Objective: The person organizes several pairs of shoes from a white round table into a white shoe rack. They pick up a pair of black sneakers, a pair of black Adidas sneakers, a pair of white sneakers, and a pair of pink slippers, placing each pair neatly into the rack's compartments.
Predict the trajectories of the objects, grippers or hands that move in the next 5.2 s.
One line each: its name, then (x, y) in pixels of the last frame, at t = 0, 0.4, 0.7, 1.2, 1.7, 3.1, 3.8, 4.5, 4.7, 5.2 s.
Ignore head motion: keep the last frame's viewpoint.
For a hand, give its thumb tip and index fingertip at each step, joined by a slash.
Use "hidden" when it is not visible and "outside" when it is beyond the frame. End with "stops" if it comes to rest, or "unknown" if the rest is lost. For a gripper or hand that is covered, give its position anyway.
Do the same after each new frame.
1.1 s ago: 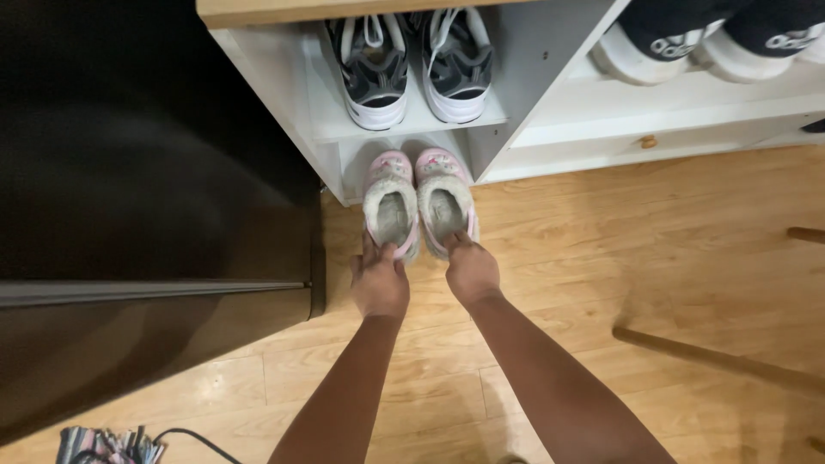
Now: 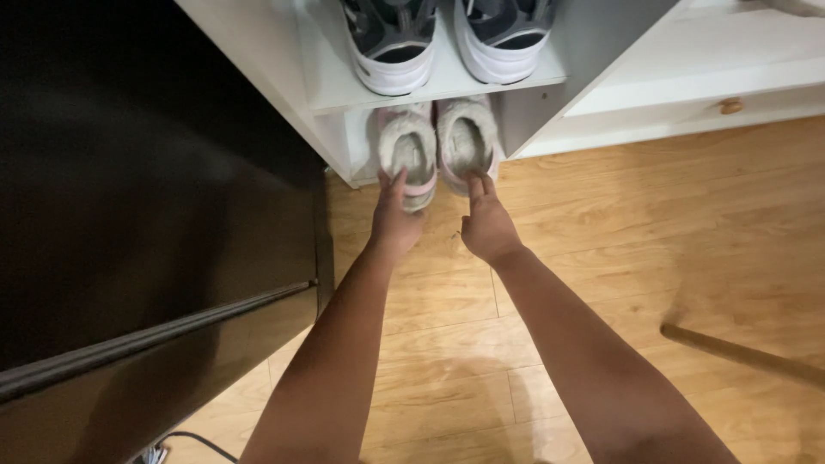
pink fur-lined slipper: (407, 151) (409, 168) (422, 176) (445, 172) outside stops
pink fur-lined slipper: (468, 142) (464, 156) (478, 155) (492, 153) outside stops
left hand: (425, 212)/(402, 164) (426, 222)/(389, 177) (440, 244)/(429, 201) (442, 250)/(444, 201) (441, 230)/(427, 176) outside unknown
right hand: (468, 220)/(474, 171) (472, 227)/(472, 181) (485, 231)/(483, 184) (484, 240)/(479, 187) (467, 225)/(466, 172) unknown

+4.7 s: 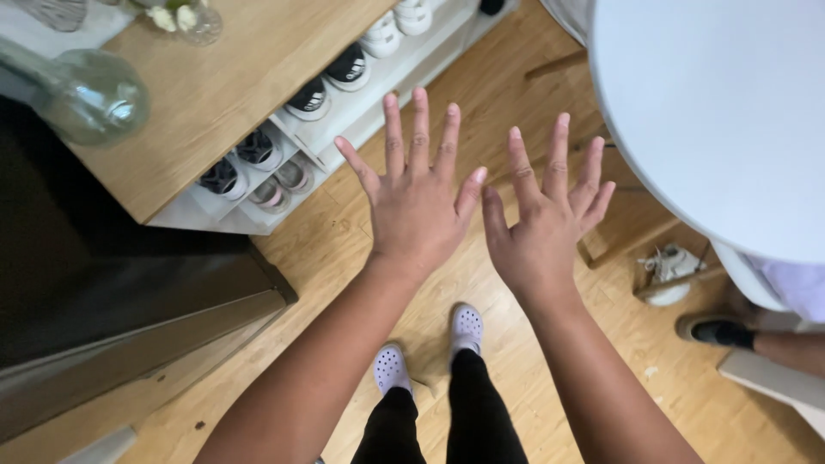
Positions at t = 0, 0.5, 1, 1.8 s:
left hand: (481, 173)/(451, 107) (495, 138)/(448, 74) (522, 123)/(471, 62) (603, 94)/(548, 33)
right hand: (484, 193)/(508, 135) (515, 166)/(523, 99) (546, 146)/(561, 70) (635, 100)/(647, 17)

